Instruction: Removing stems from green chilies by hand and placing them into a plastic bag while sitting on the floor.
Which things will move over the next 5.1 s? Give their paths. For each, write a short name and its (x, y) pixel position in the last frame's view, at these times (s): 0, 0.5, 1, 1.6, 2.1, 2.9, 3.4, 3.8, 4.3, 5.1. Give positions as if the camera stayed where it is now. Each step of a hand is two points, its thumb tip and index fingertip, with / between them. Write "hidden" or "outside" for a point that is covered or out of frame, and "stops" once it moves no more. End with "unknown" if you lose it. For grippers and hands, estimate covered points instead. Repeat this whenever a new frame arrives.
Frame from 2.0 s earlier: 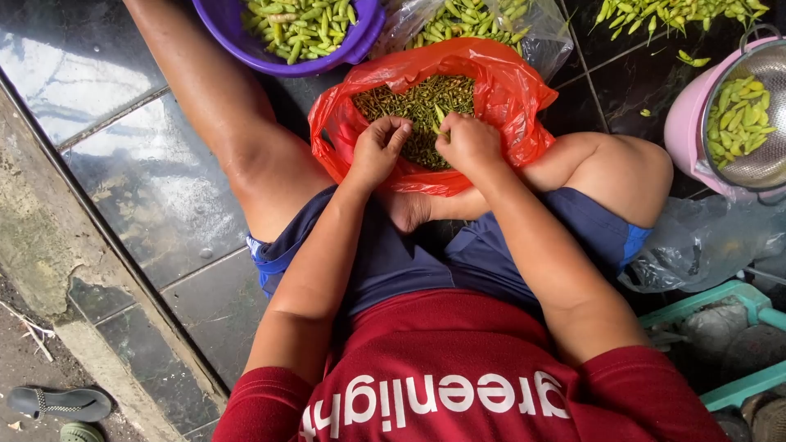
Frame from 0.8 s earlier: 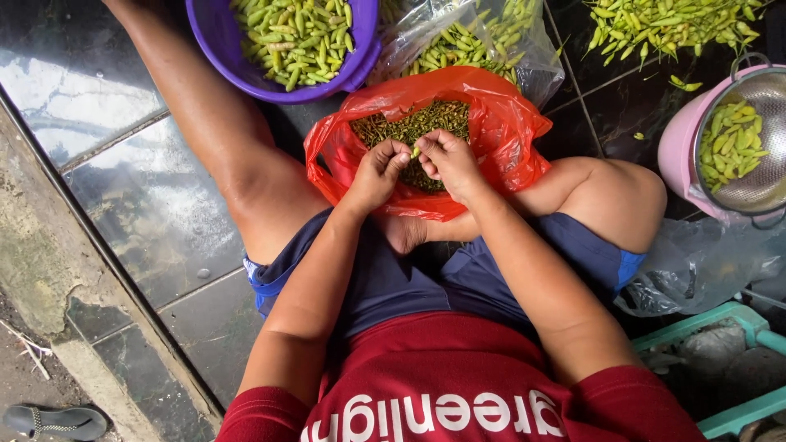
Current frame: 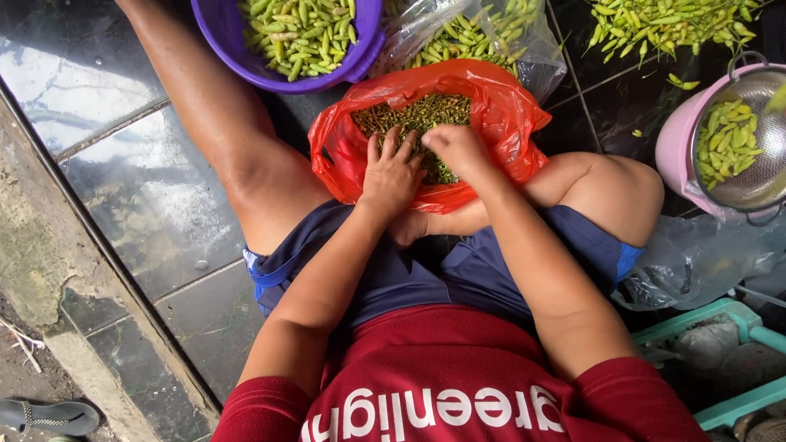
red plastic bag: (426, 133) (426, 133) (426, 133) (426, 133) (426, 133) (426, 133) (426, 133) (426, 133) (426, 133) (449, 118)
handful of green chilies: hidden hidden hidden (430, 138) (471, 132) (452, 129) (441, 127) (448, 138) (473, 128) (453, 123)
left hand: (421, 172)/(420, 155) (415, 177)/(407, 163) (423, 175)/(412, 167) (419, 149)/(421, 154) (414, 145)/(411, 141) (422, 133)/(423, 127) (431, 139)/(432, 145) (432, 138)/(429, 145) (447, 181)/(445, 168) (412, 117)/(400, 79)
right hand: (424, 140)/(423, 140) (430, 145)/(429, 142) (417, 143)/(423, 138) (427, 132)/(427, 137) (467, 112)/(467, 104) (441, 111)/(448, 108) (439, 121)/(440, 123) (444, 118)/(446, 126) (479, 99)/(469, 92) (488, 81)/(483, 64)

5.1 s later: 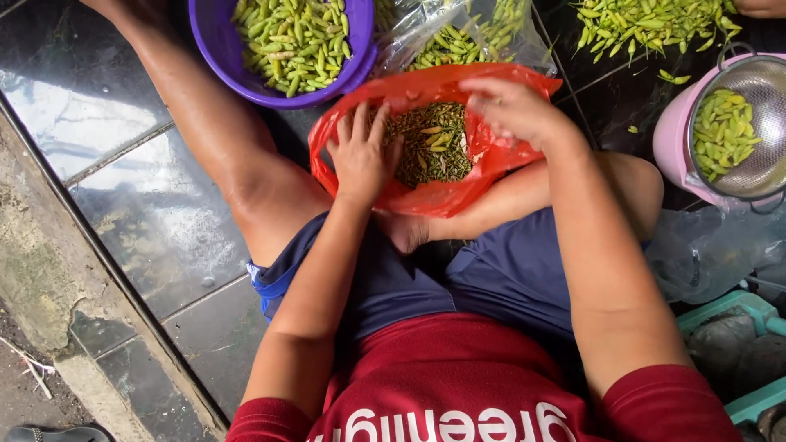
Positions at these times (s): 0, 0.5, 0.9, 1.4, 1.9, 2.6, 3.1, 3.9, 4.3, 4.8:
handful of green chilies: (437, 139) (437, 139) (432, 142) (428, 144) (426, 162) (463, 154) (426, 169) (430, 178) (428, 172) (468, 151)
left hand: (397, 138)/(383, 101) (420, 180)/(410, 113) (430, 213)/(412, 170) (404, 162)/(408, 148) (416, 177)/(421, 189) (406, 169)/(404, 168) (394, 167)/(389, 155) (411, 173)/(416, 181) (405, 166)/(405, 169) (409, 174)/(407, 175)
right hand: (468, 99)/(464, 82) (479, 167)/(491, 120) (445, 148)/(441, 139) (432, 137)/(429, 140) (425, 150)/(426, 163) (456, 132)/(451, 131) (422, 174)/(420, 167) (418, 161)/(420, 160) (419, 158)/(418, 156) (464, 126)/(460, 129)

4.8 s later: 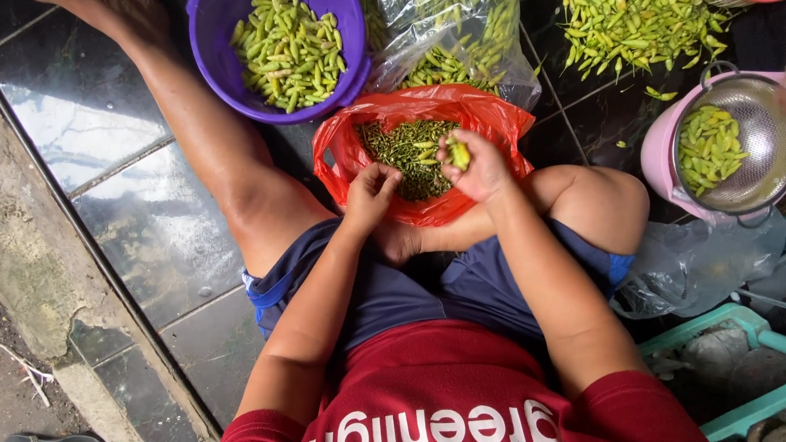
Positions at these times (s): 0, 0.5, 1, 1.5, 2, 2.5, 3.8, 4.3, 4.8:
handful of green chilies: (458, 153) (431, 160) (424, 175) (422, 177) (448, 156) (424, 167) (463, 155) (429, 135) (435, 126)
left hand: (402, 177)/(399, 178) (405, 182)/(402, 177) (403, 169)/(405, 172) (398, 171)/(401, 175) (402, 178)/(401, 170) (406, 170)/(400, 165) (393, 159)/(394, 166) (426, 189)/(431, 167) (424, 170)/(422, 148)
right hand: (455, 129)/(451, 132) (428, 167)/(429, 163) (415, 181)/(415, 174) (412, 181)/(411, 175) (432, 127)/(431, 138) (423, 169)/(424, 162) (457, 132)/(459, 134) (431, 135)/(429, 130) (435, 126)/(432, 121)

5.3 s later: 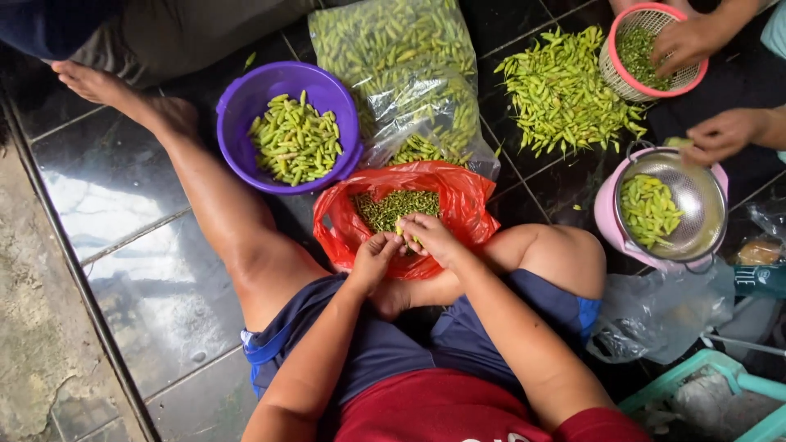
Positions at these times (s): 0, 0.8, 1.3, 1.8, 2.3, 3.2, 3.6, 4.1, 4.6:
red plastic bag: (404, 217) (404, 217) (404, 217) (407, 228) (411, 232) (456, 232) (404, 238) (427, 277) (387, 298)
handful of green chilies: (407, 230) (419, 233) (370, 156) hidden hidden hidden hidden hidden hidden
left hand: (399, 237)/(402, 242) (403, 236)/(403, 242) (405, 243)/(406, 233) (392, 240)/(396, 225) (361, 224)/(351, 223) (326, 223)/(329, 195) (281, 229)/(278, 190) (349, 290)/(347, 281) outside
right hand: (402, 224)/(399, 224) (407, 210)/(409, 221) (366, 131)/(360, 136) (421, 186)/(436, 156) (459, 198)/(470, 192) (563, 102)/(557, 77) (542, 106)/(587, 46) (493, 224)/(503, 192) (556, 330)/(538, 301)

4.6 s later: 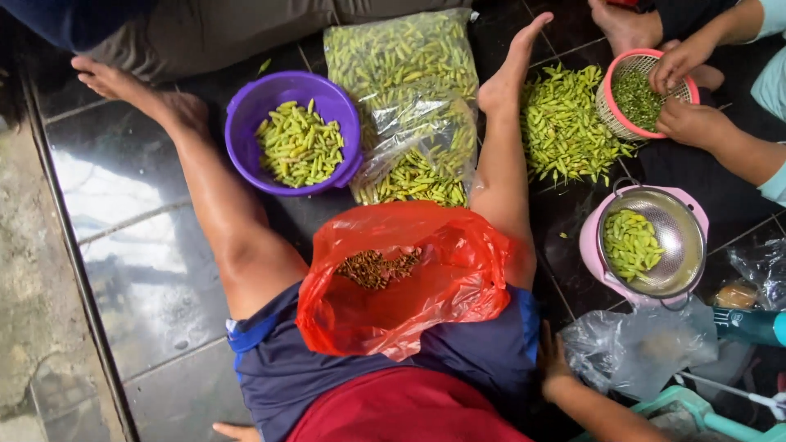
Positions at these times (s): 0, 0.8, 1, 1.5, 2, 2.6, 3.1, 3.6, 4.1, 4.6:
red plastic bag: (403, 277) (403, 277) (403, 277) (410, 265) (385, 282) (359, 260) (328, 232) (329, 208) (330, 227) (329, 219)
clear plastic bag of green chilies: (408, 108) (408, 108) (408, 108) (408, 108) (408, 108) (408, 108) (388, 92) (376, 124) stops
left hand: (84, 70)/(82, 68) (179, 136)/(177, 143) (259, 127)/(184, 134) (320, 233)/(334, 226) (249, 123)/(188, 111) (225, 105)/(183, 83) (236, 109)/(184, 91) (180, 115)/(241, 98) (321, 232)/(318, 224) (343, 239)/(324, 214)
right hand: (533, 371)/(520, 337) (574, 57)/(568, 47) (595, 104)/(592, 87) (418, 288)/(414, 243) (423, 210)/(423, 211) (369, 157)/(370, 132) (391, 186)/(384, 164) (401, 259)/(390, 236) (342, 261)/(332, 238) (368, 263)/(357, 227)

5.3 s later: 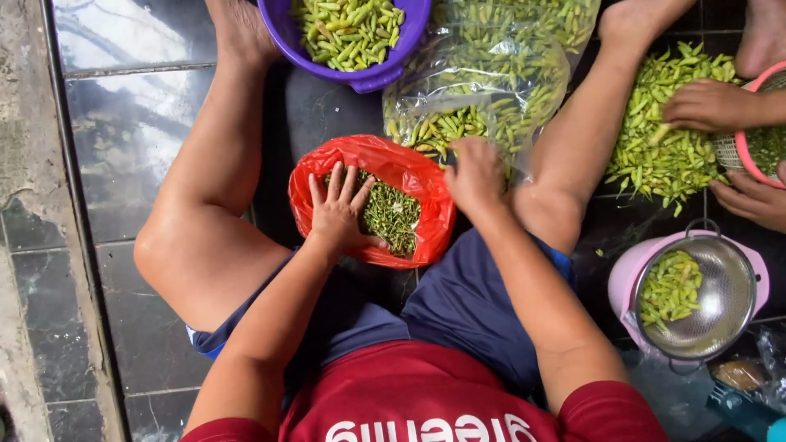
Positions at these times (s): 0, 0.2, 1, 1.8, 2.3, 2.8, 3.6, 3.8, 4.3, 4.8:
clear plastic bag of green chilies: (491, 64) (491, 64) (493, 2) (514, 28) (494, 42) (500, 36) (483, 32) (486, 54) (462, 49) (471, 110)
left hand: (381, 248)/(373, 180) (385, 244)/(376, 176) (399, 122)/(394, 122) (353, 222)/(349, 191) (286, 4)/outside (293, 8)/outside outside outside (352, 63)/(328, 62) (430, 96)/(440, 96)
right hand: (440, 174)/(447, 153) (427, 152)/(476, 103) (444, 53)/(481, 12) (422, 67)/(460, 28) (417, 78)/(444, 49) (423, 97)/(442, 60) (472, 58)/(515, 46) (512, 79)/(501, 75) (481, 107)/(487, 103) (457, 143)/(489, 132)

